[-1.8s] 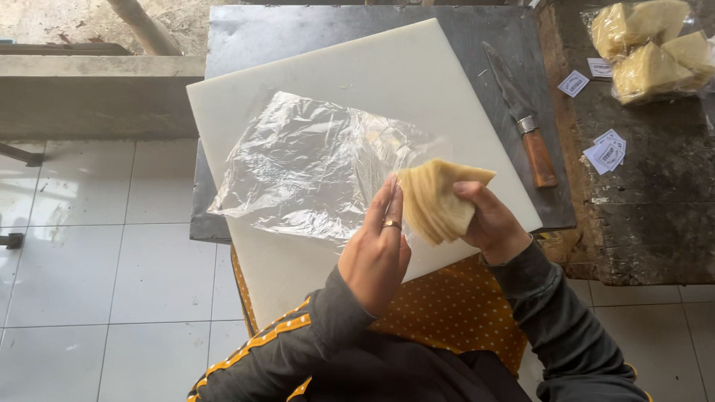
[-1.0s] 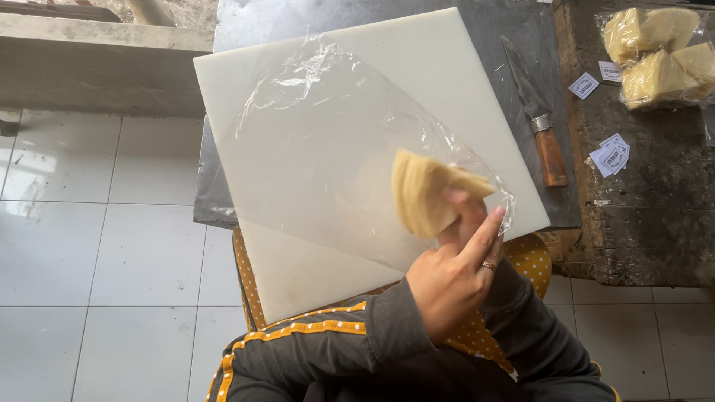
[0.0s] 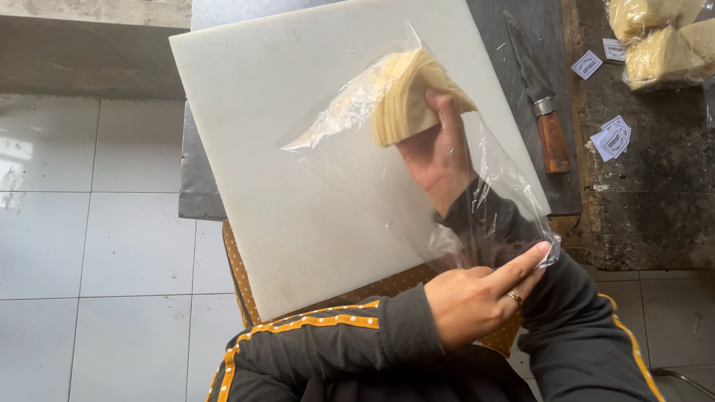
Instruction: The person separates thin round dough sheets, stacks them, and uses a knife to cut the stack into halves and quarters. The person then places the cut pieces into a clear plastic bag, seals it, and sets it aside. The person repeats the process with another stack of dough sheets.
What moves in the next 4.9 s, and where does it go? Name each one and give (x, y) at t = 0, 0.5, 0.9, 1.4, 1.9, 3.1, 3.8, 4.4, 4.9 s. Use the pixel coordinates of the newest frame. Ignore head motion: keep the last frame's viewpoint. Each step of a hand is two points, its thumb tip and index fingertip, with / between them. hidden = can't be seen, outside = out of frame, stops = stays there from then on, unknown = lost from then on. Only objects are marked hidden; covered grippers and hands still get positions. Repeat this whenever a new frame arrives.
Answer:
stack of dough wedges: (411, 96) (427, 141) (430, 146) (414, 105) (402, 85) (398, 69) (417, 72) (419, 80) (413, 87)
clear plastic bag: (425, 156) (433, 193) (456, 187) (441, 171) (413, 138) (426, 138) (435, 147) (435, 150) (427, 157)
left hand: (502, 299)/(543, 265) (455, 247)/(450, 213) (366, 121)/(362, 132) (360, 115)/(337, 99) (480, 254)/(467, 250) (449, 241)/(463, 232) (453, 260)/(470, 248) (429, 256)/(444, 241) (431, 300)/(427, 277)
right hand: (428, 93)/(414, 77) (462, 142)/(433, 120) (465, 153)/(441, 121) (440, 102)/(412, 99) (425, 83)/(409, 75) (437, 58)/(428, 58) (437, 86)/(437, 107) (563, 229)/(554, 202) (406, 146)/(385, 122)

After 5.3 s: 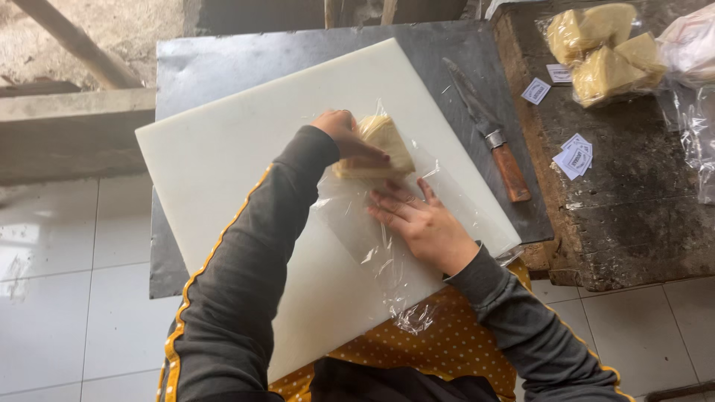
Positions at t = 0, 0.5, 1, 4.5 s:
stack of dough wedges: (378, 147) (380, 167) (503, 219) (646, 182)
clear plastic bag: (397, 212) (397, 220) (510, 203) (637, 188)
left hand: (383, 162)/(350, 149) (382, 174)/(358, 140) (489, 216)/(495, 186) (459, 198)/(477, 214)
right hand: (402, 220)/(372, 207) (401, 221)/(391, 202) (515, 286)/(480, 190) unknown

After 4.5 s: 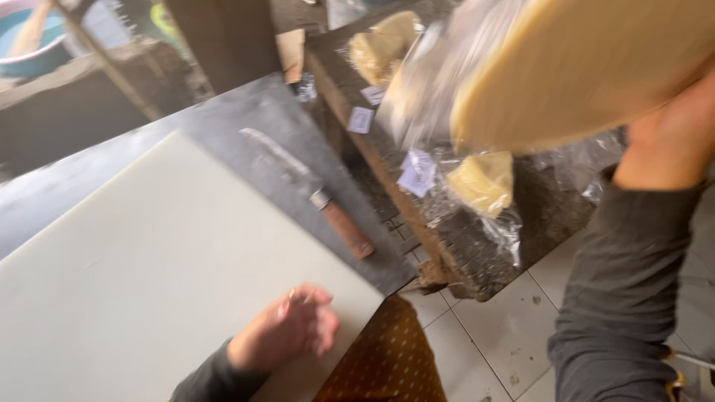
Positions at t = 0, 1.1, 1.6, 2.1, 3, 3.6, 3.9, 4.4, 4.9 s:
stack of round dough sheets: hidden (140, 345) (180, 323) (88, 380) (150, 341) (184, 332) (184, 342) (149, 356) (168, 347)
clear plastic bag: hidden (131, 381) (156, 332) (175, 350) (154, 349) (236, 308) (254, 308) (228, 313) (241, 330)
small printed paper label: hidden hidden hidden hidden (171, 344) (196, 329) (190, 347) (158, 350) (182, 347)
left hand: (281, 303)/(325, 293) (69, 327)/(113, 309) (77, 367)/(74, 358) (167, 260)/(167, 269) (228, 282)/(233, 276) (132, 263)/(130, 259) (137, 257)/(129, 259) (76, 243)/(79, 248) (74, 257)/(79, 263)

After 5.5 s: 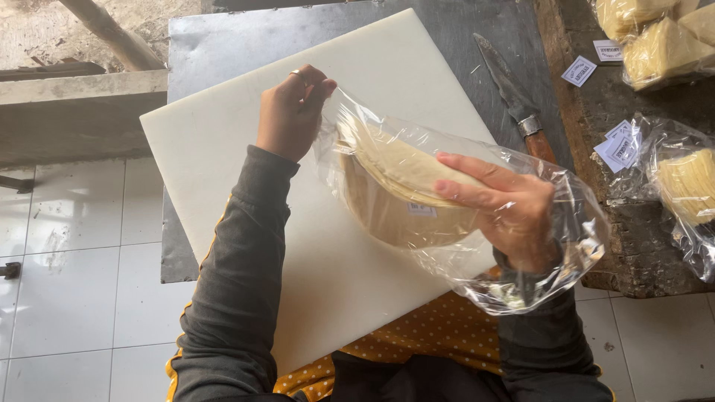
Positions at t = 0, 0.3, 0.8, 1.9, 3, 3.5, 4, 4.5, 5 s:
stack of round dough sheets: (411, 188) (472, 155) (455, 207) (425, 201) stops
clear plastic bag: (464, 207) (437, 139) (290, 59) (443, 145) (396, 166) (388, 117) (364, 112) (374, 158) (384, 182)
small printed paper label: (421, 205) (485, 168) (474, 215) hidden (434, 205) stops
left hand: (330, 85)/(324, 88) (290, 80)/(285, 83) (168, 83)/(177, 94) (386, 213)/(368, 185) (361, 160)/(364, 149) (313, 116)/(327, 116) (281, 113)/(276, 99) (381, 268)/(404, 243) (366, 86)/(335, 59)
right hand: (450, 189)/(439, 185) (568, 163)/(571, 160) (513, 161)/(513, 136) (407, 183)/(409, 173) (404, 254)/(423, 244) (511, 155)/(531, 169) (504, 174)/(517, 161) (499, 198)/(506, 178) (473, 194)/(487, 167)

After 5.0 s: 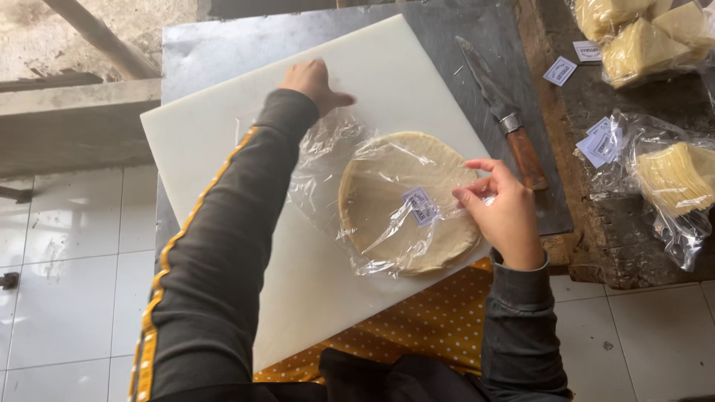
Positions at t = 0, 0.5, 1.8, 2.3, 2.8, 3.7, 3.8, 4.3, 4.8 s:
clear plastic bag: (369, 184) (361, 154) (352, 147) (329, 150) (327, 281) (331, 268) (332, 261) (407, 311) (601, 226)
left hand: (349, 90)/(318, 64) (287, 59)/(264, 45) (349, 114)/(332, 72) (351, 252)/(372, 236) (288, 364)/(310, 335) (292, 289)/(250, 278) (294, 283)/(261, 283) (338, 345)/(340, 340) (383, 283)/(376, 268)
right hand: (456, 193)/(469, 167) (467, 181)/(493, 154) (437, 191)/(462, 154) (411, 257)/(405, 199) (391, 277)/(383, 266) (393, 285)/(431, 217) (394, 290)/(430, 232) (456, 391)/(383, 306) (588, 258)/(597, 219)

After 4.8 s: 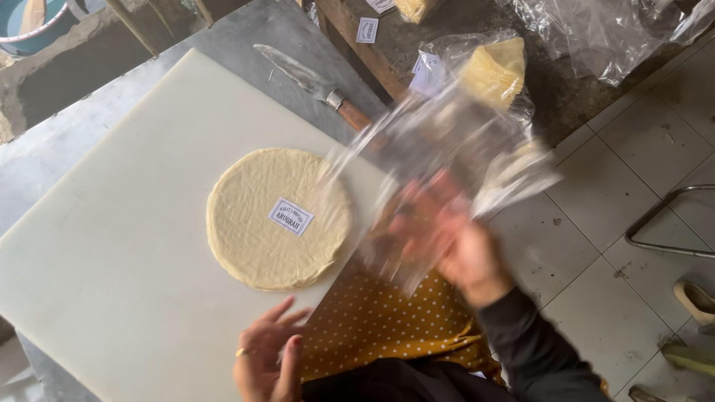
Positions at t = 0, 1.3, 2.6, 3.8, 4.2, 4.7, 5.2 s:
stack of round dough sheets: (279, 219) (279, 245) (283, 236) stops
small printed paper label: (290, 217) (286, 246) (328, 354) stops
left hand: (297, 334)/(284, 325) (237, 271)/(203, 272) (232, 241)/(215, 243) (233, 265)/(242, 263) (245, 273)/(245, 270) (234, 259)/(229, 259) (215, 242)/(214, 219)
right hand: (446, 207)/(437, 168) (287, 279)/(273, 259) (300, 301)/(278, 274) (258, 241)/(259, 247) (270, 249)/(273, 253) (267, 244)/(269, 240) (281, 237)/(260, 218)

